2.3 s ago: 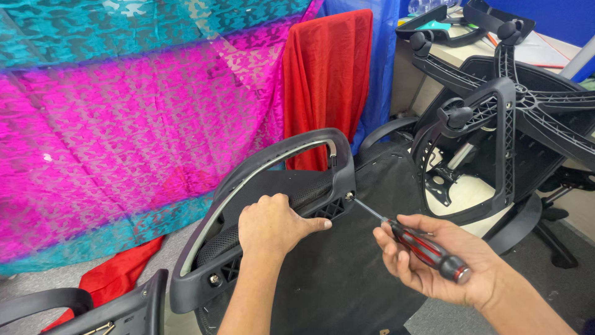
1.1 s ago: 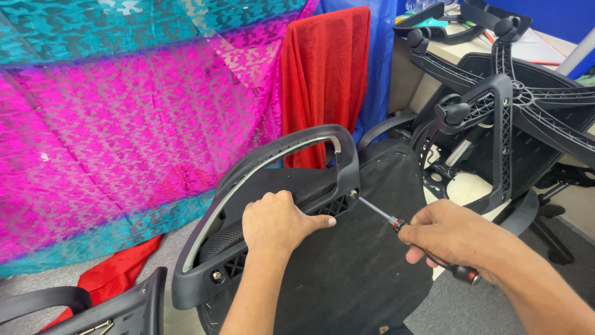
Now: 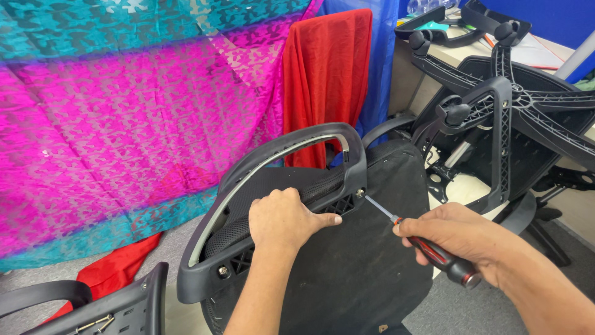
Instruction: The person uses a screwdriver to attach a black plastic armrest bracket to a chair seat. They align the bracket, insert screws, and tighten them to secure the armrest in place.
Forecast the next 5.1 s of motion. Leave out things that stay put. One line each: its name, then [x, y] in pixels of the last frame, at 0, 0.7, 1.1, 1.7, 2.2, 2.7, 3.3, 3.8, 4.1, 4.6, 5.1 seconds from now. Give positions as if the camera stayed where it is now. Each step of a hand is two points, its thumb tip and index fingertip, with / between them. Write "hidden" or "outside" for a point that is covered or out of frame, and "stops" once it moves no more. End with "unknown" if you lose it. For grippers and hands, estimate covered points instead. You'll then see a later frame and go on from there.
red and black screwdriver: [420, 242] [424, 227] [412, 221] [417, 218] [412, 204] [417, 206] [414, 215] [413, 211] [407, 213] [410, 215] [403, 216]
right hand: [395, 223]/[408, 248] [417, 219]/[415, 229] [410, 237]/[418, 219] [430, 235]/[420, 204] [422, 196]/[431, 195] [425, 217]/[442, 198] [425, 217]/[436, 206] [424, 238]/[427, 209] [420, 211]/[437, 208] [419, 229]/[434, 206] [412, 213]/[429, 207]

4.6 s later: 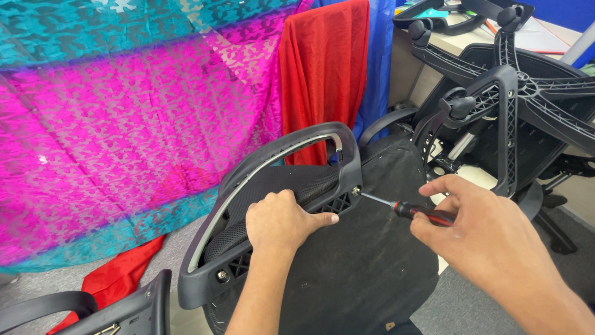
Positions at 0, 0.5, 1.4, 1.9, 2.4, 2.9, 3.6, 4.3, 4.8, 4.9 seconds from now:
red and black screwdriver: [411, 211] [403, 212] [414, 206] [407, 211] [411, 214] [408, 233] [369, 183] [355, 179] [345, 191] [343, 193]
right hand: [420, 226]/[435, 200] [413, 209]/[429, 202] [426, 227]/[433, 191] [424, 215]/[436, 214] [425, 233]/[433, 203] [406, 226]/[415, 250] [351, 194]/[358, 195] [344, 190]/[353, 194] [349, 202]/[351, 193] [344, 202]/[350, 193]

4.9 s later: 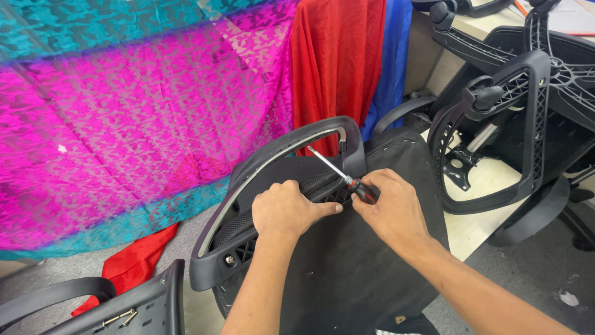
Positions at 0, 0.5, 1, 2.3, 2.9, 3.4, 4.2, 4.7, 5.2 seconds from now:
red and black screwdriver: [356, 186] [373, 173] [385, 187] [413, 209] [406, 209] [419, 236] [428, 228] [429, 230] [431, 238]
right hand: [357, 196]/[363, 186] [361, 183]/[371, 191] [382, 198]/[381, 207] [412, 227]/[418, 211] [412, 214]/[426, 211] [399, 217]/[396, 235] [411, 201]/[412, 220] [421, 209]/[408, 218] [418, 214]/[410, 228]

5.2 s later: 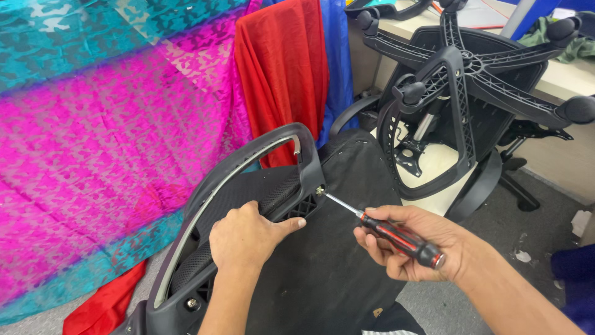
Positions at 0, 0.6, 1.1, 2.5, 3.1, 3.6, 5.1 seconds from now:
red and black screwdriver: [387, 231] [377, 230] hidden [301, 194] [307, 199] [318, 179] [329, 225]
black chair seat: [311, 256] [313, 258] [308, 257] [291, 259] [289, 260] [290, 254] [291, 260]
black plastic loop armrest: [242, 223] [243, 225] [238, 225] [218, 231] [217, 231] [221, 223] [232, 214]
metal screw: [321, 191] [322, 192] [315, 190] [285, 189] [283, 189] hidden [319, 234]
left hand: [304, 228]/[255, 231] [300, 232]/[249, 229] [297, 228]/[247, 232] [281, 229]/[233, 237] [278, 229]/[231, 237] [279, 223]/[235, 227] [255, 220]/[227, 224]
right hand: [372, 210]/[368, 225] [370, 212]/[361, 224] [356, 232]/[341, 208] [325, 226]/[329, 202] [345, 228]/[324, 187] [305, 192]/[314, 187] [327, 240]/[331, 237]

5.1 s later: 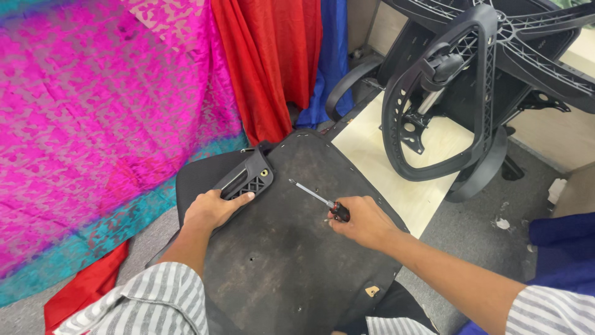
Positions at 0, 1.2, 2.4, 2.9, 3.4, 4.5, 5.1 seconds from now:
red and black screwdriver: [335, 207] [251, 290] [273, 271] [304, 244] [306, 231] [210, 256] hidden
black plastic loop armrest: [228, 193] [219, 210] stops
metal screw: [327, 221] [216, 332] outside stops
left hand: [253, 198]/[222, 199] [207, 316]/[223, 309] outside [230, 235]/[199, 211] [202, 248]/[178, 227] [193, 277]/[170, 250] [195, 277]/[173, 249]
right hand: [333, 224]/[336, 219] [259, 310]/[256, 304] [273, 282]/[280, 285] [315, 255]/[309, 241] [315, 244]/[303, 227] [220, 262]/[205, 246] [202, 269]/[195, 264]

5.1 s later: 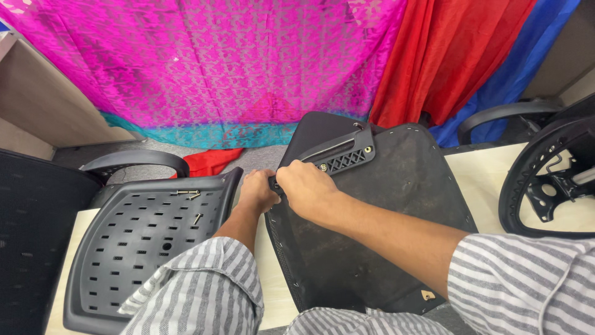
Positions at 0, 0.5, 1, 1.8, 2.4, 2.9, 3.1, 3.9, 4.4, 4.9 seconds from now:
left hand: [277, 202]/[273, 174] [279, 195]/[277, 184] [279, 206]/[279, 178] [268, 192]/[274, 214] [272, 188]/[284, 205] [274, 188]/[280, 209] [275, 188]/[280, 209] [279, 185]/[284, 211] [279, 187]/[283, 213] [279, 184]/[280, 207]
right hand: [293, 191]/[290, 185] [278, 201]/[268, 196] [275, 206]/[264, 190] [274, 189]/[279, 179] [268, 188]/[275, 175] [293, 175]/[287, 170] [296, 175]/[294, 173] [308, 171]/[309, 171] [299, 180]/[297, 181] [272, 164]/[280, 155]

